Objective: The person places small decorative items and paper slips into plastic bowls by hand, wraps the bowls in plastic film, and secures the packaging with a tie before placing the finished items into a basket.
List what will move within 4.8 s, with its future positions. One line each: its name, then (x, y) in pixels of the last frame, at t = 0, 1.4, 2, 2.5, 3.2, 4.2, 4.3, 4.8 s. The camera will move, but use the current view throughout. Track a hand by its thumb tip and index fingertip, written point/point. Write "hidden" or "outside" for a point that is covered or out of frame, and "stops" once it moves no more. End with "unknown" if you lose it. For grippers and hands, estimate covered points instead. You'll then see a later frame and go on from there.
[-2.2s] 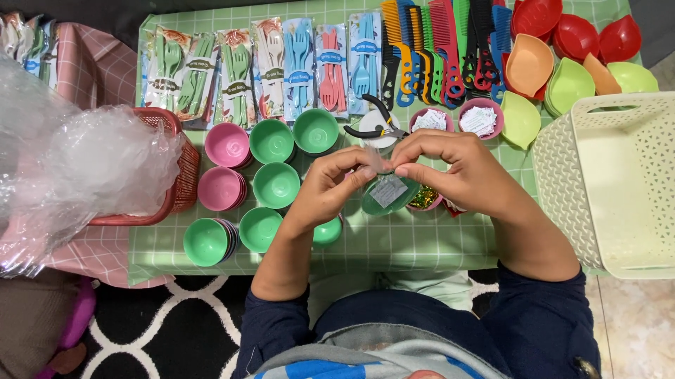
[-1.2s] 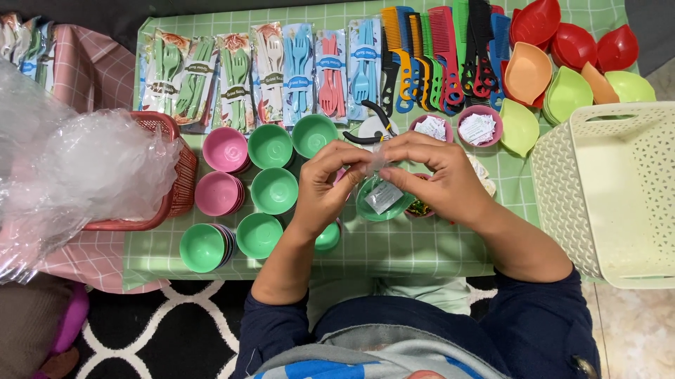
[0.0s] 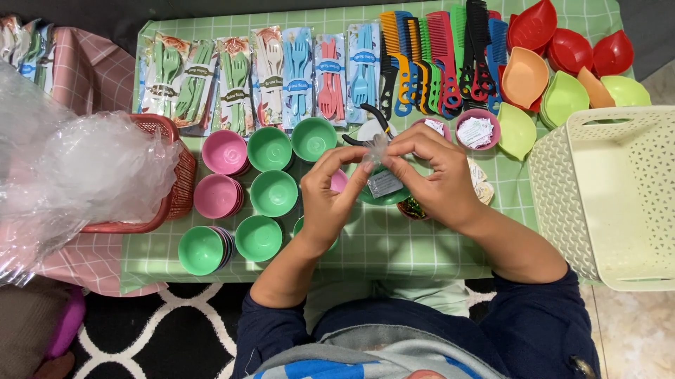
green bowl wrapped in clear plastic: (384, 185) (379, 194) (373, 192) (375, 192) (375, 195) (359, 180) (358, 180) (354, 184)
left hand: (370, 164)/(367, 153) (386, 173)/(382, 163) (380, 165)/(378, 162) (379, 166)/(377, 163) (388, 176)/(387, 173) (361, 158)/(364, 150) (360, 158)/(363, 150) (340, 146)/(358, 155)
right hand: (388, 154)/(386, 155) (387, 152)/(379, 150) (380, 156)/(380, 149) (389, 153)/(391, 158) (380, 153)/(377, 155) (353, 176)/(349, 163) (350, 178)/(348, 165) (344, 176)/(343, 165)

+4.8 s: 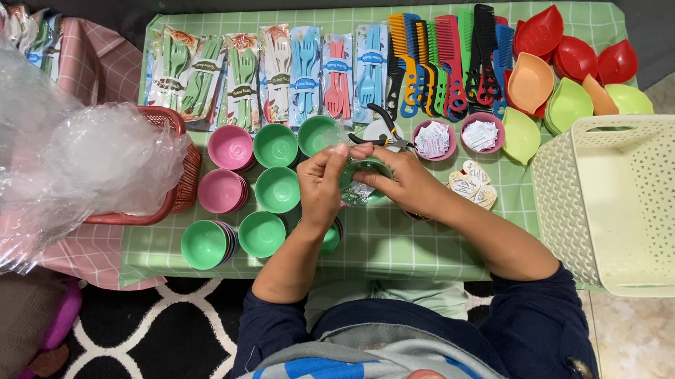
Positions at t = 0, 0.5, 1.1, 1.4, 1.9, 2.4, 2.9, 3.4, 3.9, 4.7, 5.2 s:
green bowl wrapped in clear plastic: (362, 181) (362, 181) (377, 186) (378, 186) (378, 196) (374, 184) (371, 182) (374, 190) (479, 208) (630, 151) (627, 155)
left hand: (349, 143)/(367, 152) (346, 138)/(364, 147) (378, 162)/(382, 156) (388, 169)/(391, 164) (388, 174)/(394, 174) (367, 155)/(377, 153) (359, 149)/(371, 141) (371, 163)/(364, 151) (354, 188)/(377, 186) (318, 193)/(338, 186) (314, 193)/(334, 186)
right hand: (352, 173)/(351, 162) (353, 176)/(353, 160) (375, 159)/(370, 135) (385, 150)/(386, 148) (380, 154)/(382, 151) (368, 186)/(370, 137) (370, 183)/(368, 170) (374, 176)/(374, 175) (513, 217)/(517, 207) (657, 143)/(662, 139) (622, 145)/(643, 158)

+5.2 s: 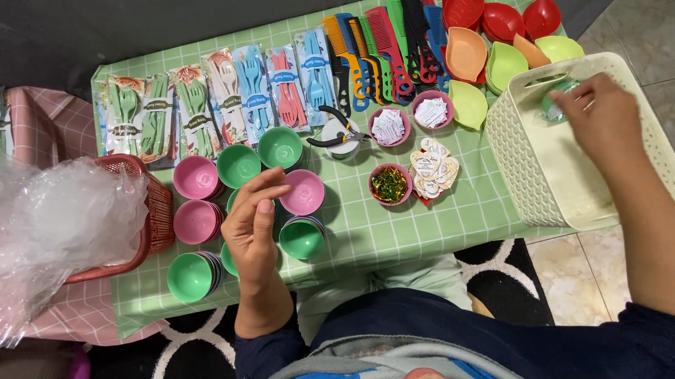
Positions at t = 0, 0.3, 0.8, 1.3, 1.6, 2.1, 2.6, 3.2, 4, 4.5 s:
pink plastic bowl: (302, 193) (302, 193) (302, 193) (302, 193) (302, 193) (302, 193) (302, 193) (295, 191) (308, 177) (344, 143)
cream perforated plastic basket: (575, 143) (582, 142) (584, 142) (554, 149) stops
left hand: (267, 200)/(286, 190) (265, 204)/(285, 193) (248, 213)/(269, 202) (267, 205)/(268, 192) (296, 201)/(296, 189) (291, 210)/(301, 202) (276, 182)/(277, 182) (275, 182)/(277, 183) (307, 169)/(305, 176) (191, 181)/(186, 176)
right hand: (553, 92)/(575, 99) (524, 134)/(547, 154) (510, 140)/(541, 123) (459, 145)/(461, 147) (468, 145)/(468, 147) (464, 148)/(465, 151) (462, 149)/(464, 151) (460, 149)/(462, 152) (344, 172)/(346, 155) (375, 124)/(376, 125)

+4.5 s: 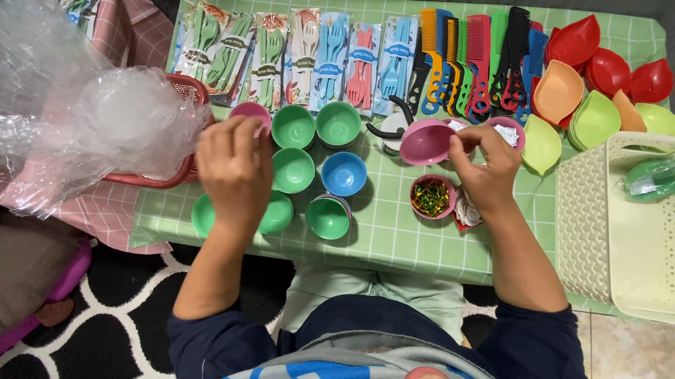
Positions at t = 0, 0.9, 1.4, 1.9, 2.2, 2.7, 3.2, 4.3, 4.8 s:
pink plastic bowl: (427, 142) (436, 136) (440, 134) (460, 131) (421, 144) (410, 158) (407, 172) (406, 175) (410, 177)
clear plastic bag: hidden (156, 131) (201, 135) (394, 209) (395, 206) (394, 208) (397, 204) (393, 209) (396, 210)
left hand: (260, 127)/(258, 121) (181, 141)/(183, 150) (174, 153)/(177, 155) (390, 182)/(392, 183) (395, 175)/(399, 174) (399, 167)/(386, 128) (401, 164)/(395, 126) (386, 183)/(403, 160) (390, 185)/(403, 159)
right hand: (453, 134)/(455, 135) (464, 130)/(467, 131) (467, 128)/(470, 130) (491, 129)/(501, 133) (449, 139)/(452, 140) (434, 155)/(437, 143) (431, 161)/(418, 145) (524, 135)/(521, 132) (497, 153)/(512, 151)

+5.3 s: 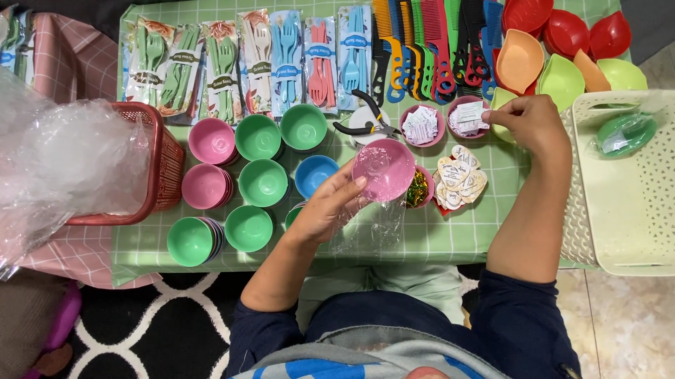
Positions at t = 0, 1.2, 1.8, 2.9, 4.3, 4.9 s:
pink plastic bowl: (383, 169) (398, 173) (388, 174) (383, 136) (366, 191) (367, 186)
clear plastic bag: (374, 205) (388, 208) (379, 201) (382, 173) (366, 171) (370, 165)
white paper slip: (474, 118) (413, 138) (390, 161) (379, 135) (363, 189) (363, 182)
left hand: (364, 182)/(373, 153) (383, 182)/(389, 153) (373, 183)/(374, 145) (367, 150)/(368, 111) (361, 152)/(384, 133) (358, 150)/(382, 132)
right hand: (484, 117)/(493, 124) (425, 141)/(431, 135) (405, 149)/(392, 154) (388, 131)/(390, 118) (368, 157)/(364, 156) (392, 131)/(390, 101)

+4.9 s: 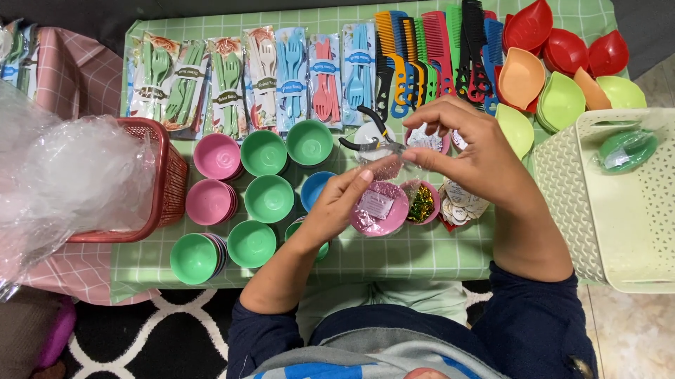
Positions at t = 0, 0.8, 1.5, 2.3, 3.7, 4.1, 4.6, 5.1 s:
pink plastic bowl: (380, 208) (390, 214) (390, 220) (396, 223) (389, 210) (391, 202) (381, 200) (380, 202)
clear plastic bag: (383, 187) (393, 196) (393, 203) (397, 208) (385, 195) (389, 187) (378, 190) (374, 187)
white paper slip: (376, 204) (388, 210) (386, 215) (395, 220) (390, 206) (388, 199) (381, 205) (381, 200)
left hand: (370, 172)/(394, 154) (376, 184)/(393, 165) (387, 189)/(390, 193) (391, 197)/(386, 182) (378, 185)/(372, 178) (362, 179)/(362, 180) (351, 165)/(353, 173) (366, 183)/(362, 175)
right hand: (406, 155)/(404, 125) (403, 166)/(396, 178) (407, 182)/(390, 177) (400, 184)/(394, 189) (386, 171)/(372, 168) (382, 186)/(372, 150) (364, 174)/(362, 173) (368, 167)/(364, 166)

